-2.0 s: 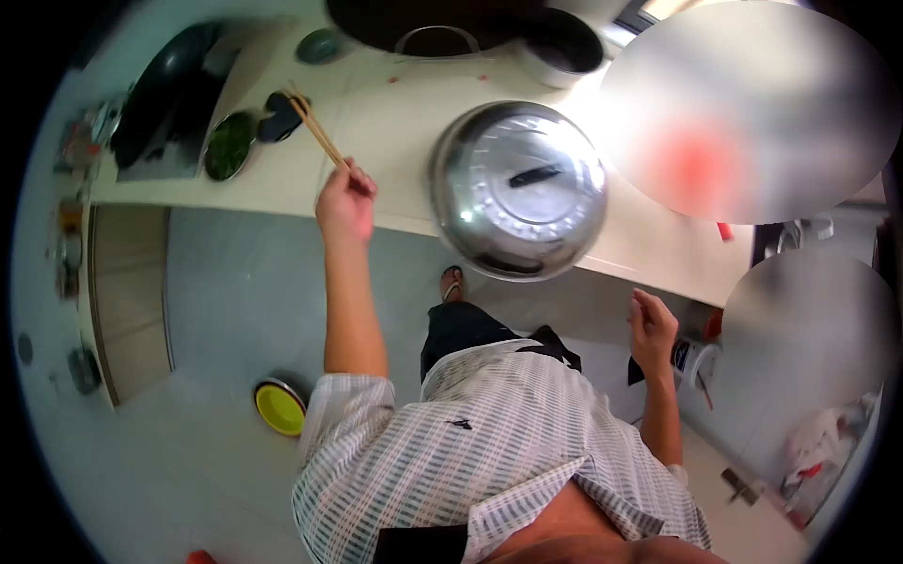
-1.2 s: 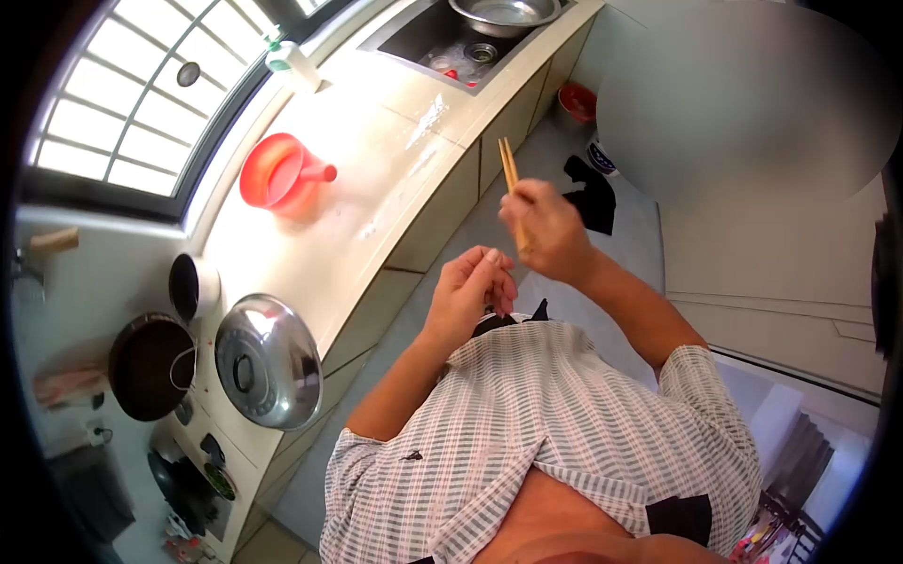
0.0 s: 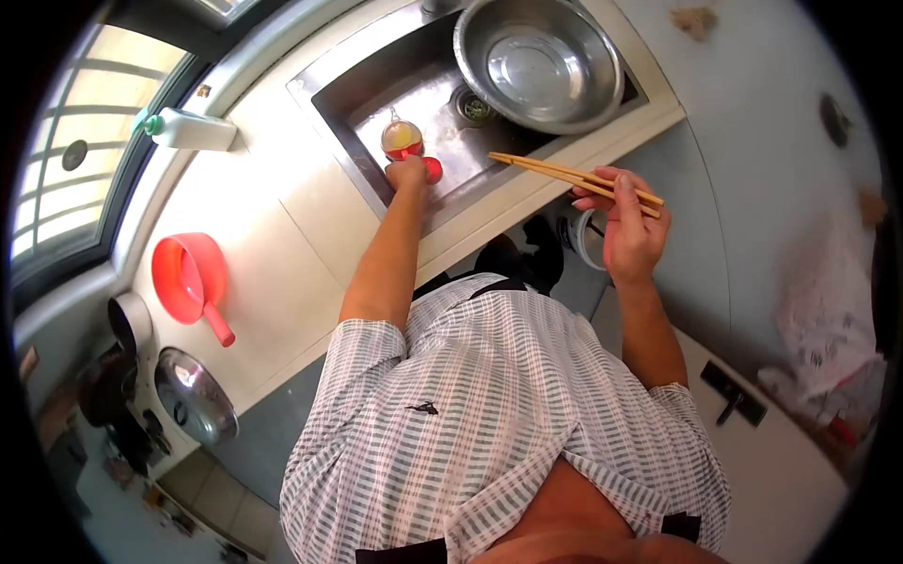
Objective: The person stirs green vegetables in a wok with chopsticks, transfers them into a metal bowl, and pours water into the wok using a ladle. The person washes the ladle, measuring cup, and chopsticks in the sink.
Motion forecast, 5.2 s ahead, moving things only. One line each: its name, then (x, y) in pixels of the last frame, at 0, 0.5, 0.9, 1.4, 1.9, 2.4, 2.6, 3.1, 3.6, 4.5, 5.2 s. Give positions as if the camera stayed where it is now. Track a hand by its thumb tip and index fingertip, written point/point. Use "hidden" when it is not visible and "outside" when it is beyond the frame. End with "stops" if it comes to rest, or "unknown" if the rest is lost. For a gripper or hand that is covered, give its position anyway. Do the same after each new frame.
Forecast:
pair of wooden chopsticks: (576, 179) (576, 95) (508, 89) (450, 97) (473, 99) (477, 97) (463, 91) (486, 86) (474, 86) (472, 79) (463, 79)
clear measuring cup with red base: (402, 140) (412, 125) (414, 101) (427, 72) (450, 64) (448, 67) (445, 68) (456, 74) (451, 77) (439, 69) (440, 76)
left hand: (407, 161)/(404, 166) (408, 147)/(415, 149) (398, 135)/(407, 144) (404, 121)/(412, 130) (419, 108)/(423, 118) (416, 113)/(418, 122) (410, 114)/(412, 123) (416, 119)/(421, 132) (413, 120)/(417, 131) (407, 117)/(411, 128) (414, 123)/(417, 134)
right hand: (625, 177)/(602, 170) (594, 89)/(582, 84) (522, 99)/(518, 87) (451, 108)/(447, 97) (468, 109)/(472, 98) (472, 110)/(475, 101) (467, 120)/(468, 113) (482, 93)/(481, 84) (475, 109)/(471, 100) (467, 84)/(465, 74) (460, 81)/(457, 73)

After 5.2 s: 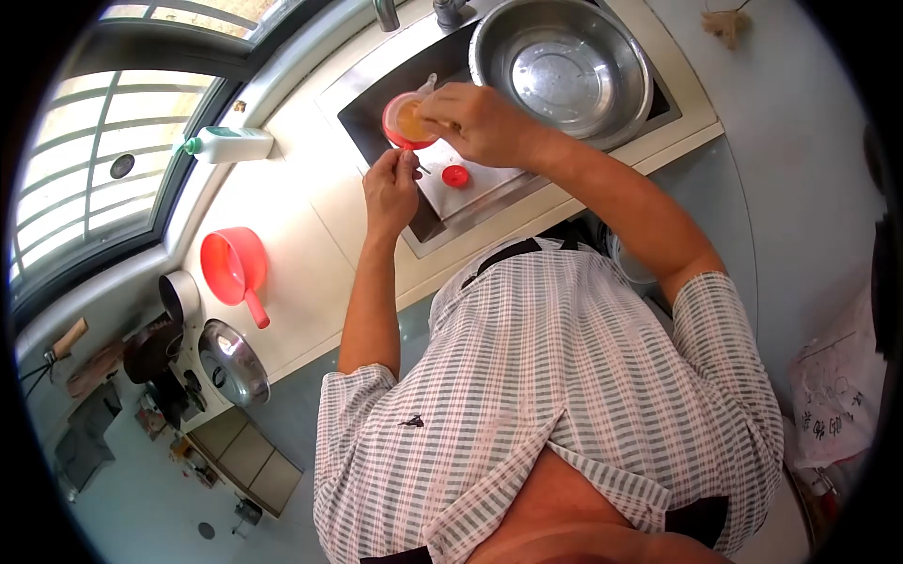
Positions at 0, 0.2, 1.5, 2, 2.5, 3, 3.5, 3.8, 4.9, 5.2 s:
pair of wooden chopsticks: (435, 120) (423, 131) (394, 89) (365, 126) (446, 140) (461, 149) (475, 143) (515, 134) (570, 185) (573, 190)
clear measuring cup with red base: (411, 120) (406, 112) (352, 95) (338, 105) (437, 163) (429, 171) (431, 160) (425, 158) (430, 151) (405, 137)
left hand: (409, 153)/(415, 161) (406, 148)/(410, 153) (357, 138)/(373, 141) (350, 142)/(367, 148) (427, 171)/(429, 183) (431, 175)/(424, 180) (435, 169)/(427, 171) (413, 162)/(412, 171) (416, 145)/(411, 157) (429, 148)/(422, 149)
right hand: (431, 123)/(429, 113) (419, 144)/(415, 135) (391, 95)/(390, 80) (350, 140)/(357, 126) (435, 141)/(444, 139) (461, 134)/(462, 137) (484, 132)/(484, 133) (536, 124)/(532, 125) (589, 184)/(583, 182) (591, 193)/(585, 189)

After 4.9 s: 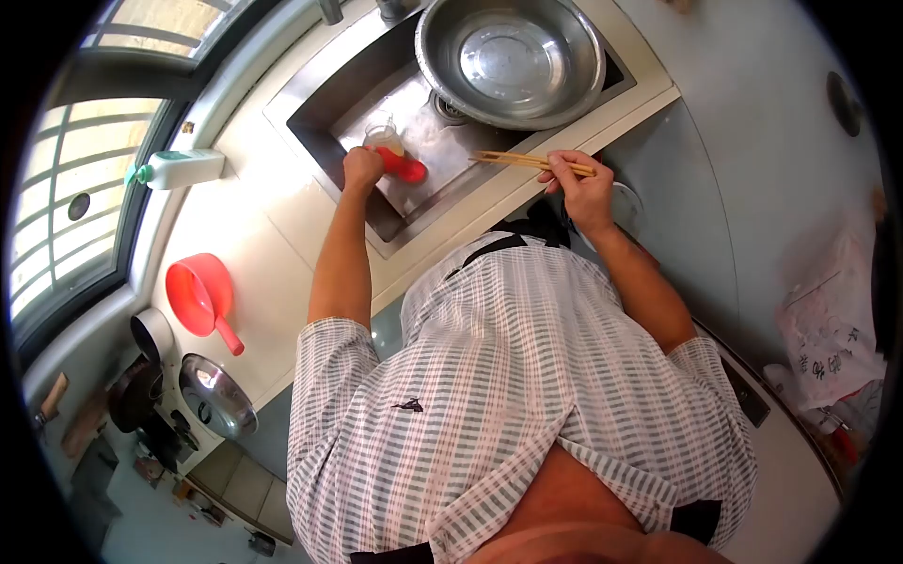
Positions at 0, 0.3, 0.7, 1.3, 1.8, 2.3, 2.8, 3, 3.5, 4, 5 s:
pair of wooden chopsticks: (533, 162) (538, 167) (542, 171) (537, 168) (518, 158) (526, 148) (496, 133) (477, 147) (489, 141) (471, 128) hidden
clear measuring cup with red base: (384, 148) (357, 138) (372, 102) (349, 94) (358, 115) (374, 142) (382, 148) stops
left hand: (370, 144)/(365, 157) (383, 146)/(376, 148) (403, 130)/(400, 136) (390, 120)/(387, 121) (403, 136)/(402, 140) (369, 149)/(376, 157) (382, 162)/(387, 164) (383, 173)/(382, 171) (391, 199)/(398, 197) (405, 226)/(408, 228) (368, 408)/(373, 404)
right hand: (554, 158)/(547, 157) (556, 167)/(549, 164) (560, 172)/(552, 168) (556, 165)/(549, 164) (540, 154)/(534, 153) (550, 145)/(543, 143) (519, 144)/(513, 137) (494, 153)/(489, 146) (499, 138)/(494, 134) (481, 116)/(475, 114) (283, 283)/(314, 267)

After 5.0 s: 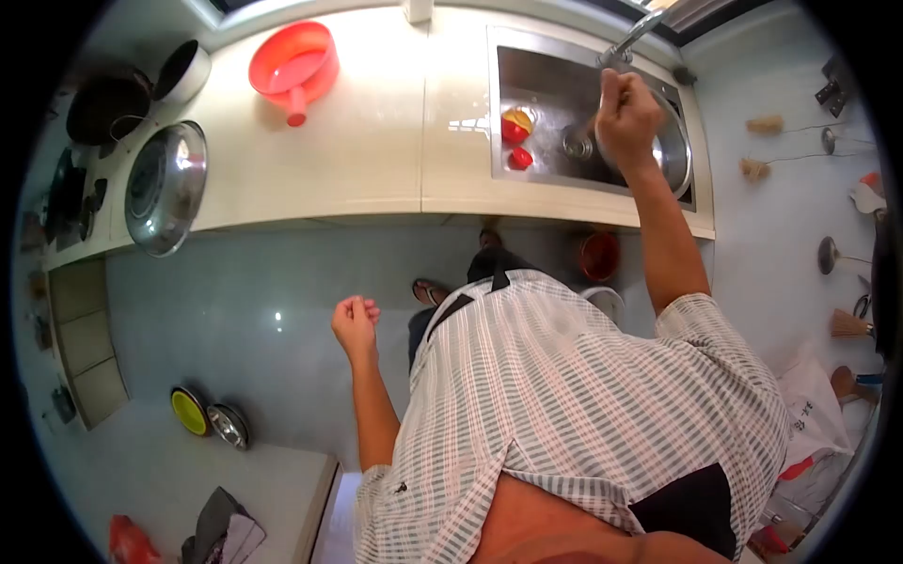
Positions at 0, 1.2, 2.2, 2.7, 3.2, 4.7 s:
pair of wooden chopsticks: hidden (511, 158) (541, 110) (467, 10) (459, 1) (516, 161)
clear measuring cup with red base: (515, 127) (516, 125) (545, 75) outside outside (518, 127)
left hand: (358, 297)/(363, 298) (402, 10)/(382, 7) outside outside outside (359, 149)/(358, 155)
right hand: (604, 73)/(612, 90) (510, 120)/(511, 121) (537, 67)/(537, 73) outside outside (519, 123)/(518, 121)

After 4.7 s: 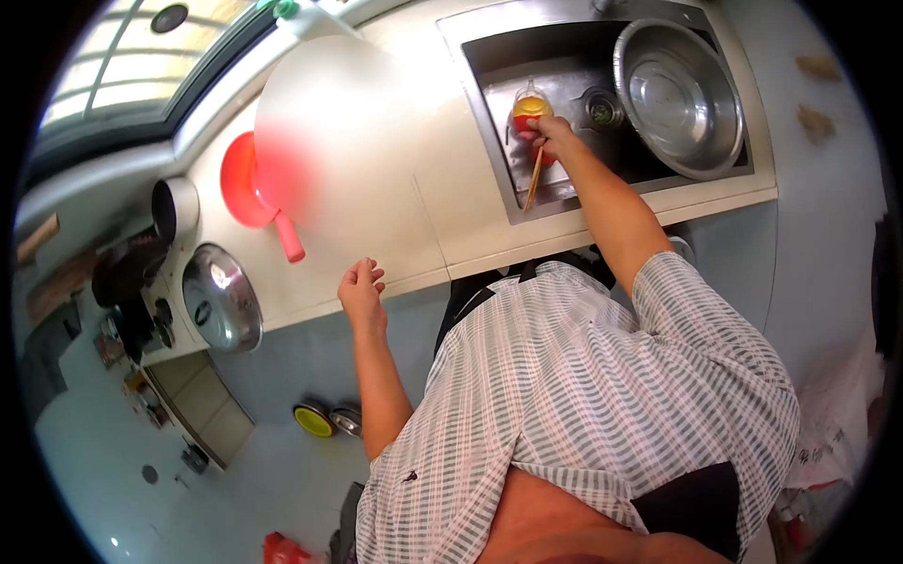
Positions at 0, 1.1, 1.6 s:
pair of wooden chopsticks: (538, 169) (256, 395) (181, 414)
left hand: (365, 260)/(369, 260) (314, 408)/(319, 403) (272, 423)/(276, 420)
right hand: (527, 123)/(526, 117) (215, 380)/(228, 374) (160, 410)/(169, 406)

